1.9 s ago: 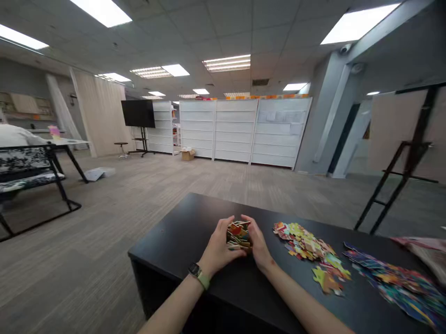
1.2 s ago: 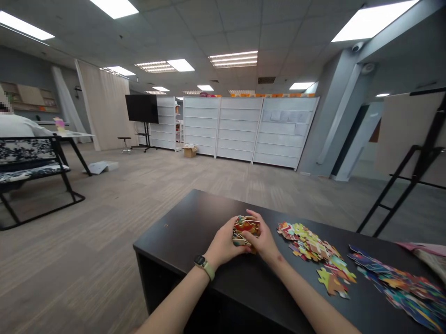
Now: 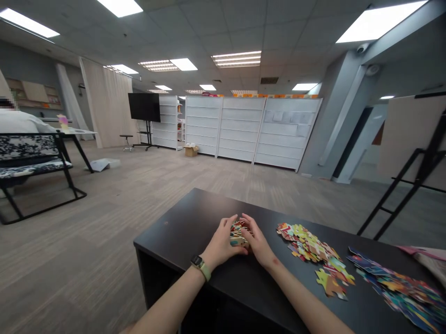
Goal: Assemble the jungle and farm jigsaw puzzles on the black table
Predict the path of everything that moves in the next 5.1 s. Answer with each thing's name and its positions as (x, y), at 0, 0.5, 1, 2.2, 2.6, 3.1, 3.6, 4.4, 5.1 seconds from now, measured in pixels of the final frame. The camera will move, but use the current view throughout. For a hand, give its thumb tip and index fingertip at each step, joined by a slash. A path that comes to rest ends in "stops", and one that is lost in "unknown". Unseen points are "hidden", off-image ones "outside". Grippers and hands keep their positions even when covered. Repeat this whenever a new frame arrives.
left hand: (247, 255)/(238, 216) (247, 264)/(239, 216) (243, 254)/(235, 216) (242, 260)/(236, 218) (228, 244)/(235, 226) (230, 248)/(231, 229) (225, 243)/(224, 232) (236, 259)/(236, 215) (242, 253)/(239, 216)
right hand: (242, 228)/(242, 215) (250, 224)/(242, 216) (248, 227)/(240, 218) (238, 248)/(236, 230) (250, 245)/(244, 231) (249, 246)/(246, 236) (247, 245)/(243, 231) (238, 234)/(236, 222) (252, 219)/(246, 222)

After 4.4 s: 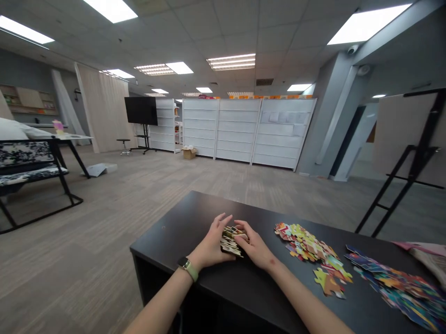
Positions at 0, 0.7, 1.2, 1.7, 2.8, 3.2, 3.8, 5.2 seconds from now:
stack of colorful jigsaw pieces: (233, 240) (237, 238) (233, 238) (228, 241) (238, 239) (236, 234) (234, 234) (235, 223)
green corner jigsaw piece: hidden hidden hidden hidden hidden hidden (235, 226) (219, 256)
left hand: (234, 261)/(232, 217) (239, 255)/(236, 218) (234, 257)/(235, 230) (225, 259)/(227, 232) (241, 259)/(237, 218) unknown
right hand: (235, 235)/(233, 223) (249, 220)/(243, 223) (237, 240)/(234, 226) (238, 236)/(237, 233) (245, 221)/(239, 220) (235, 241)/(232, 218) (242, 222)/(237, 222) (234, 266)/(219, 255)

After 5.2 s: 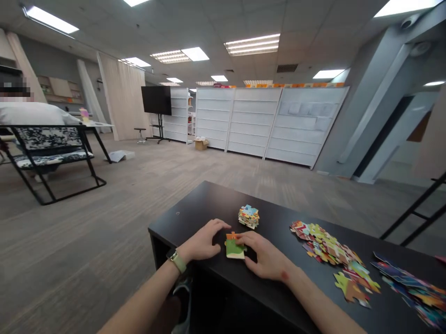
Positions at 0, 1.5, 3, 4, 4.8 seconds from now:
green corner jigsaw piece: (234, 248) (260, 244) stops
orange and yellow corner jigsaw piece: hidden (214, 234) (218, 247) (236, 261) (243, 266)
yellow and brown edge jigsaw piece: hidden (231, 242) (236, 243) (248, 245) (243, 246)
left hand: (217, 248)/(234, 229) (217, 245)/(222, 233) (224, 253)/(217, 249) (240, 278)/(233, 257) (245, 284)/(243, 262)
right hand: (249, 259)/(234, 246) (251, 220)/(251, 204) (244, 251)/(239, 240) (254, 250)/(246, 237) (248, 239)/(247, 236)

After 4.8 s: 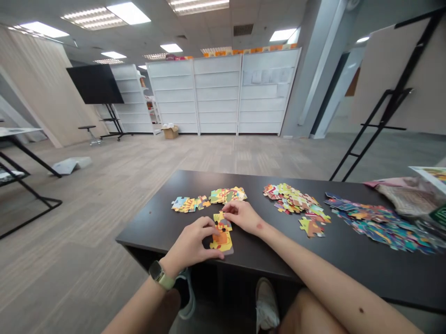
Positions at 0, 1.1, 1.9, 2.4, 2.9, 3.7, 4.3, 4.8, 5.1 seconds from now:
red and yellow jigsaw piece: hidden hidden hidden hidden hidden (222, 201) (224, 194) (216, 201) (205, 208)
left hand: (225, 259)/(222, 239) (224, 254)/(218, 238) (185, 204)/(189, 202) (182, 203)/(185, 204) (213, 212)/(219, 200) (212, 212)/(212, 198) (211, 211)/(211, 198) (203, 208)/(201, 205) (204, 213)/(203, 203)
right hand: (224, 216)/(223, 213) (227, 212)/(223, 212) (237, 205)/(229, 207) (245, 201)/(237, 201) (229, 206)/(223, 198) (229, 206)/(224, 195) (229, 202)/(228, 193) (219, 212)/(221, 207) (223, 213)/(218, 210)

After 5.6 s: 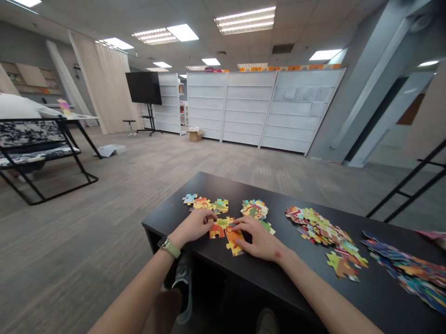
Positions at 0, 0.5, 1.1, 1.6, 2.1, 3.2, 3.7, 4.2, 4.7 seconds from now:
stack of colorful jigsaw pieces: (254, 210) (254, 210) (258, 209) (258, 207) (259, 209) (255, 208) (257, 208) (266, 206) (266, 206)
red and yellow jigsaw piece: (217, 230) (222, 229) (231, 232) (236, 231) stops
olive green and cream jigsaw piece: hidden hidden hidden hidden hidden hidden (251, 213) (275, 199) (236, 222)
left hand: (213, 223)/(218, 222) (225, 232)/(228, 233) (230, 236)/(235, 232) (240, 246)/(246, 230) (239, 244)/(237, 221) (206, 211)/(209, 208) (220, 215)/(224, 211) (232, 233)/(237, 230) (235, 223)/(240, 213)
right hand: (237, 240)/(232, 232) (240, 238)/(238, 233) (258, 218)/(256, 204) (258, 208)/(259, 202) (266, 220)/(259, 205) (258, 211)/(257, 205) (255, 213)/(253, 208) (272, 201)/(279, 201) (248, 216)/(244, 207)

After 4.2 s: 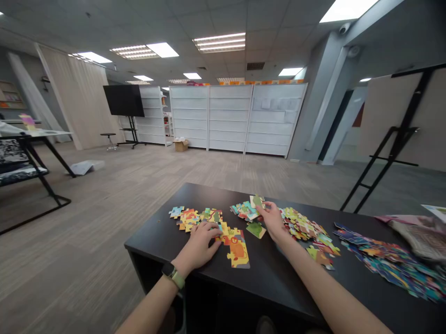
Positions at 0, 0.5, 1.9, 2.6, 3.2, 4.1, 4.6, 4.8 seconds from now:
pale blue and coral jigsaw piece: hidden hidden hidden hidden hidden (204, 220) (205, 224) (206, 238)
olive green and cream jigsaw piece: (257, 202) (222, 230) hidden hidden hidden hidden hidden hidden
left hand: (219, 241)/(224, 237) (222, 230)/(225, 220) (221, 217)/(219, 217) (194, 214)/(192, 205) (203, 226)/(205, 217) (204, 224)/(207, 222) (203, 225)/(208, 227) (201, 240)/(207, 246)
right hand: (254, 204)/(260, 204) (233, 222)/(229, 213) (236, 216)/(236, 210) (243, 225)/(241, 222) (241, 222)/(237, 216) (256, 208)/(253, 212) (257, 234)/(258, 222) (257, 224)/(254, 214)

